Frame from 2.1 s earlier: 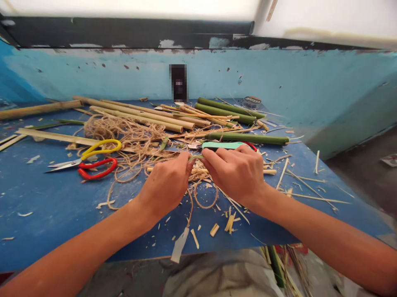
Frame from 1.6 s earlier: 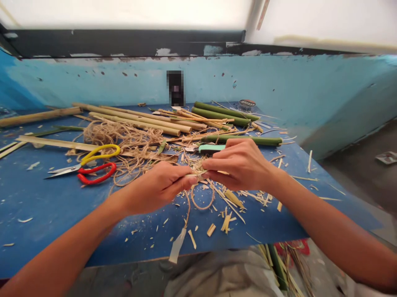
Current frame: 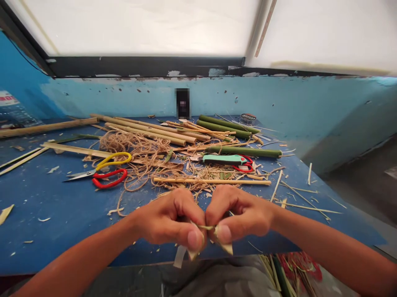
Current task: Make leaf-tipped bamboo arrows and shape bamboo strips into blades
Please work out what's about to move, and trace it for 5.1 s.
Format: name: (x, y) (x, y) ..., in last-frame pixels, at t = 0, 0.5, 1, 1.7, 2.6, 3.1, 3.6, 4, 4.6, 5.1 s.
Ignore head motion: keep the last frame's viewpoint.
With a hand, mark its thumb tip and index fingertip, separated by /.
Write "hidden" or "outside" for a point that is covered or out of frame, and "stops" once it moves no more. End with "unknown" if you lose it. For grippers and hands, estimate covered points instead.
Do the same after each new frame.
short pointed bamboo strip: (195, 246) (194, 209) (173, 162) (198, 171) (175, 156) (172, 152) (178, 159) (182, 163) (184, 164) (177, 160)
short pale bamboo strip: (223, 243) (217, 207) (204, 181) (211, 165) (213, 164) (221, 171) stops
mint green and black utility knife: (222, 159) (222, 159) (222, 159) (222, 159) (222, 159) (217, 159) (217, 156) (221, 141) (222, 145) (222, 145)
red-handled scissors: (244, 164) (244, 164) (244, 164) (244, 164) (244, 164) (244, 164) (244, 164) (244, 164) (234, 162) (215, 177)
left hand: (203, 244)/(187, 256) (202, 231)/(182, 221) (167, 163)/(185, 166) (200, 174)/(199, 176) (183, 159)/(179, 155) (178, 153)/(177, 150) (179, 153)/(183, 157) (185, 156)/(189, 161) (190, 164)/(185, 162) (185, 161)/(175, 158)
right hand: (221, 249)/(226, 248) (213, 215)/(229, 216) (211, 195)/(225, 200) (212, 170)/(204, 157) (219, 159)/(213, 157) (228, 153)/(225, 157) (223, 159)/(222, 155) (232, 148)/(233, 149) (242, 163)/(245, 163) (213, 187)/(216, 178)

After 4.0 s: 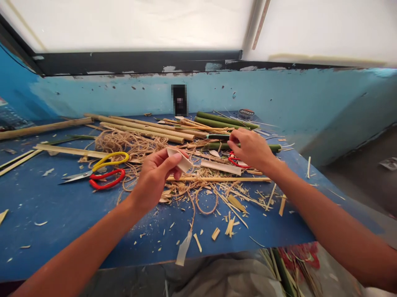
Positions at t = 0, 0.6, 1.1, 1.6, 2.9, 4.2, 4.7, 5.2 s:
mint green and black utility knife: (220, 137) (221, 141) (221, 141) (221, 141) hidden (211, 165) (207, 172) (206, 172)
red-handled scissors: (235, 160) (235, 158) (226, 174) (220, 188) (215, 154) stops
left hand: (183, 154)/(188, 158) (189, 161)/(183, 159) (184, 158)/(173, 156) (194, 166)/(181, 158) (182, 161)/(179, 161) (190, 163)/(185, 172) (201, 180)/(194, 180) (204, 180)/(191, 182)
right hand: (232, 144)/(232, 145) (241, 159)/(245, 159) (214, 184)/(216, 175) (204, 196)/(215, 190) unknown

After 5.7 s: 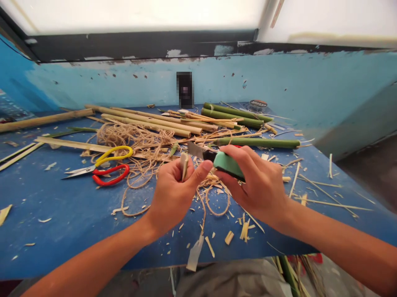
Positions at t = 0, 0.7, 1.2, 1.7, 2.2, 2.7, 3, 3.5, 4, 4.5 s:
short pointed bamboo strip: (184, 166) (193, 159) (195, 159) (180, 171) (196, 162) (193, 159) (185, 166) (192, 157) (197, 158) (202, 160)
mint green and black utility knife: (227, 163) (228, 173) (227, 174) (226, 167) (225, 178) (225, 176) (241, 140) (235, 167) (236, 163) (229, 174)
left hand: (213, 163)/(186, 183) (219, 180)/(205, 176) (219, 175)/(200, 182) (211, 168)/(183, 185) (227, 188)/(200, 177) (218, 174)/(200, 185) (210, 165)/(188, 178) (204, 162)/(200, 171) (201, 158)/(209, 169) (220, 178)/(210, 176)
right hand: (219, 172)/(222, 151) (220, 184)/(216, 162) (218, 185)/(218, 161) (215, 177)/(220, 156) (217, 189)/(214, 168) (214, 186)/(215, 165) (228, 154)/(232, 138) (225, 177)/(224, 156) (227, 173)/(225, 153) (222, 187)/(217, 167)

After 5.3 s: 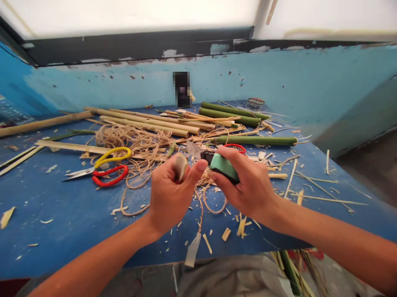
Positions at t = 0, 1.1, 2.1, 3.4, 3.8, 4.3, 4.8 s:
short pointed bamboo strip: (181, 167) (186, 161) (202, 158) (208, 161) (206, 171) (199, 168) (197, 133)
mint green and black utility knife: (223, 167) (220, 172) (233, 145) (236, 158) (232, 164) (228, 161) (231, 138)
left hand: (204, 163)/(184, 182) (206, 164)/(192, 178) (158, 139)/(213, 143) (192, 155)/(217, 150) (204, 168)/(219, 176) (201, 168)/(207, 178) (212, 142)/(207, 147)
right hand: (212, 173)/(216, 155) (206, 181)/(209, 162) (228, 150)/(224, 149) (215, 164)/(221, 172) (214, 167)/(229, 172) (224, 159)/(213, 162) (223, 148)/(217, 138)

